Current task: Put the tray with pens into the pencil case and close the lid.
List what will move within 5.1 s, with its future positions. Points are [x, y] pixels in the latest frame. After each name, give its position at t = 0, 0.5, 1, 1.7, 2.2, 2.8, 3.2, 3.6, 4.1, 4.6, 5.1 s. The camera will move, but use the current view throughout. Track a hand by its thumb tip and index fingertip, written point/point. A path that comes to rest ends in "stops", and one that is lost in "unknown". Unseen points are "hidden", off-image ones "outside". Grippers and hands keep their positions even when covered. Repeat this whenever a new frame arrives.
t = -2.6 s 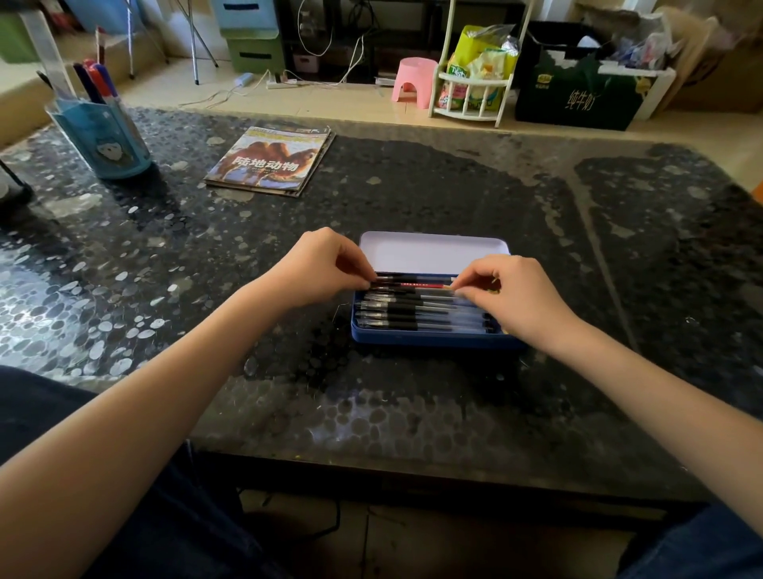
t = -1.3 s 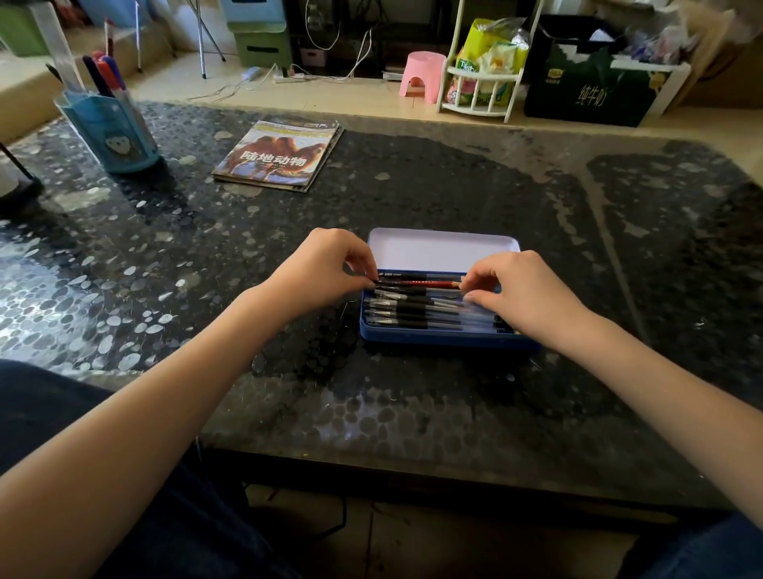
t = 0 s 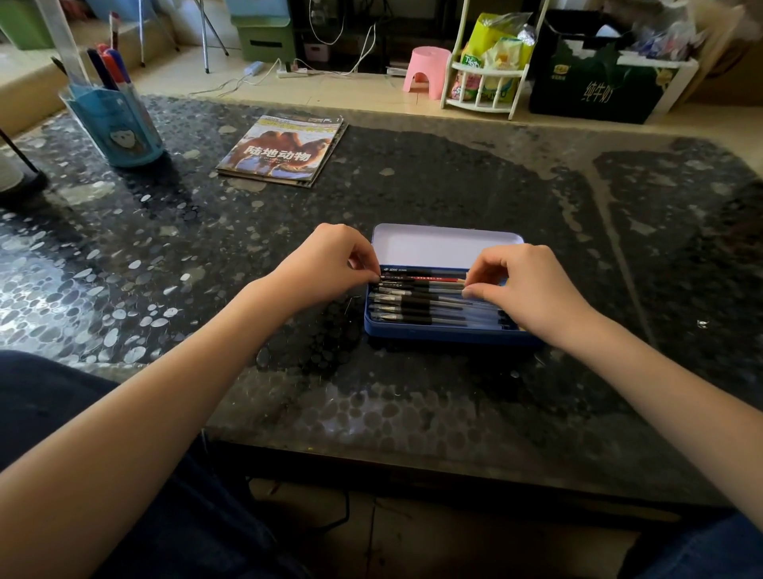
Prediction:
left hand: [375, 274]/[378, 275] [377, 274]/[378, 276] [377, 274]/[378, 273] [396, 282]/[391, 281] [394, 280]/[390, 281] [390, 277]/[388, 277] [387, 277]/[387, 276] [387, 280]/[389, 277] [388, 286]/[394, 282] stops
right hand: [462, 292]/[464, 289] [469, 297]/[468, 295] [464, 298]/[459, 290] [461, 298]/[460, 291] [470, 297]/[467, 290] [474, 289]/[471, 295] [463, 313]/[467, 305] [464, 309]/[463, 307] [461, 312]/[465, 309] [462, 320]/[464, 316] [463, 317]/[463, 309]

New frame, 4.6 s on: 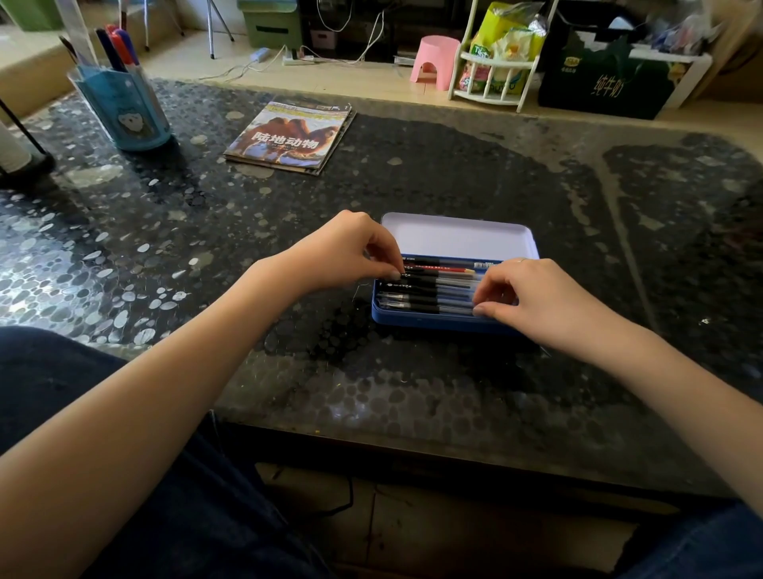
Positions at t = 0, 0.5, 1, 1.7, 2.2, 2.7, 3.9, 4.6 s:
left hand: [399, 271]/[403, 269] [399, 274]/[405, 271] [407, 283]/[410, 277] [405, 291]/[404, 287] [400, 296]/[401, 292] [398, 292]/[400, 290] [398, 255]/[396, 257] [413, 298]/[415, 243]
right hand: [470, 309]/[472, 306] [471, 306]/[470, 299] [466, 303]/[472, 297] [479, 321]/[485, 316] [483, 332]/[483, 315] [471, 315]/[481, 312] [493, 262]/[491, 259] [462, 304]/[457, 253]

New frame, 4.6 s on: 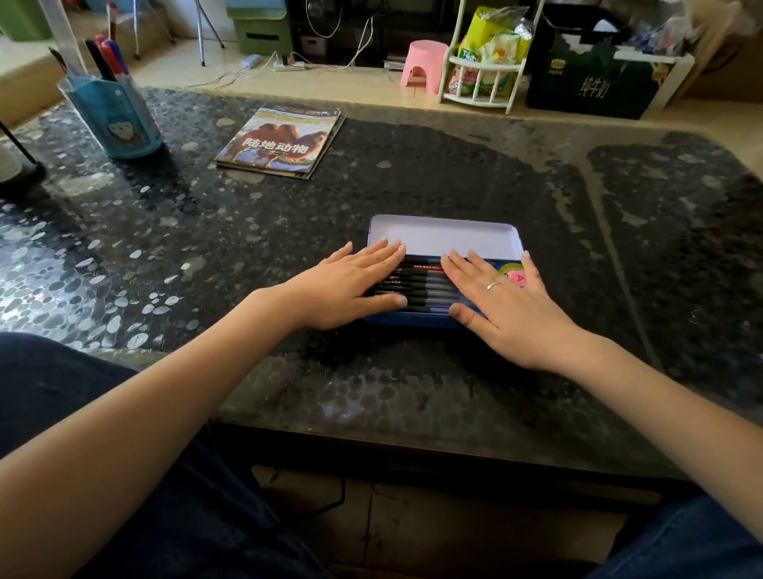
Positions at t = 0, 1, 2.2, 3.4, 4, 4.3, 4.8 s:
left hand: [401, 296]/[403, 244] [399, 326]/[390, 237] [379, 312]/[372, 248] [395, 253]/[399, 238] [438, 258]/[432, 235] [435, 268]/[432, 231] [436, 265]/[423, 231]
right hand: [450, 302]/[444, 252] [507, 256]/[519, 237] [544, 230]/[527, 213] [489, 267]/[484, 257] [446, 264]/[458, 243] [441, 276]/[458, 240] [454, 271]/[483, 240]

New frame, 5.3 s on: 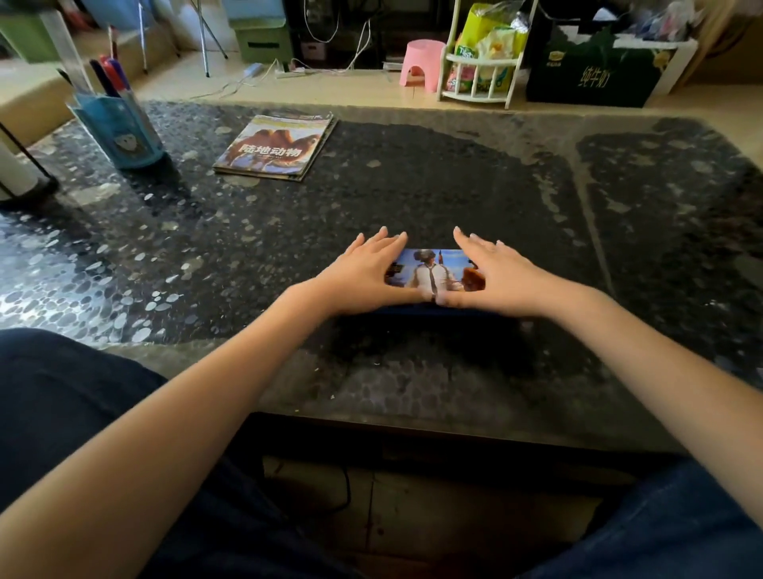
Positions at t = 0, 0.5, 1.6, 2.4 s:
blue tin pencil case: [434, 281] [420, 278] [430, 273] [166, 177]
left hand: [422, 283]/[402, 231] [400, 308]/[391, 225] [384, 304]/[382, 230] [135, 208]/[117, 155]
right hand: [432, 288]/[454, 228] [439, 303]/[446, 237] [473, 317]/[483, 234] [211, 193]/[208, 134]

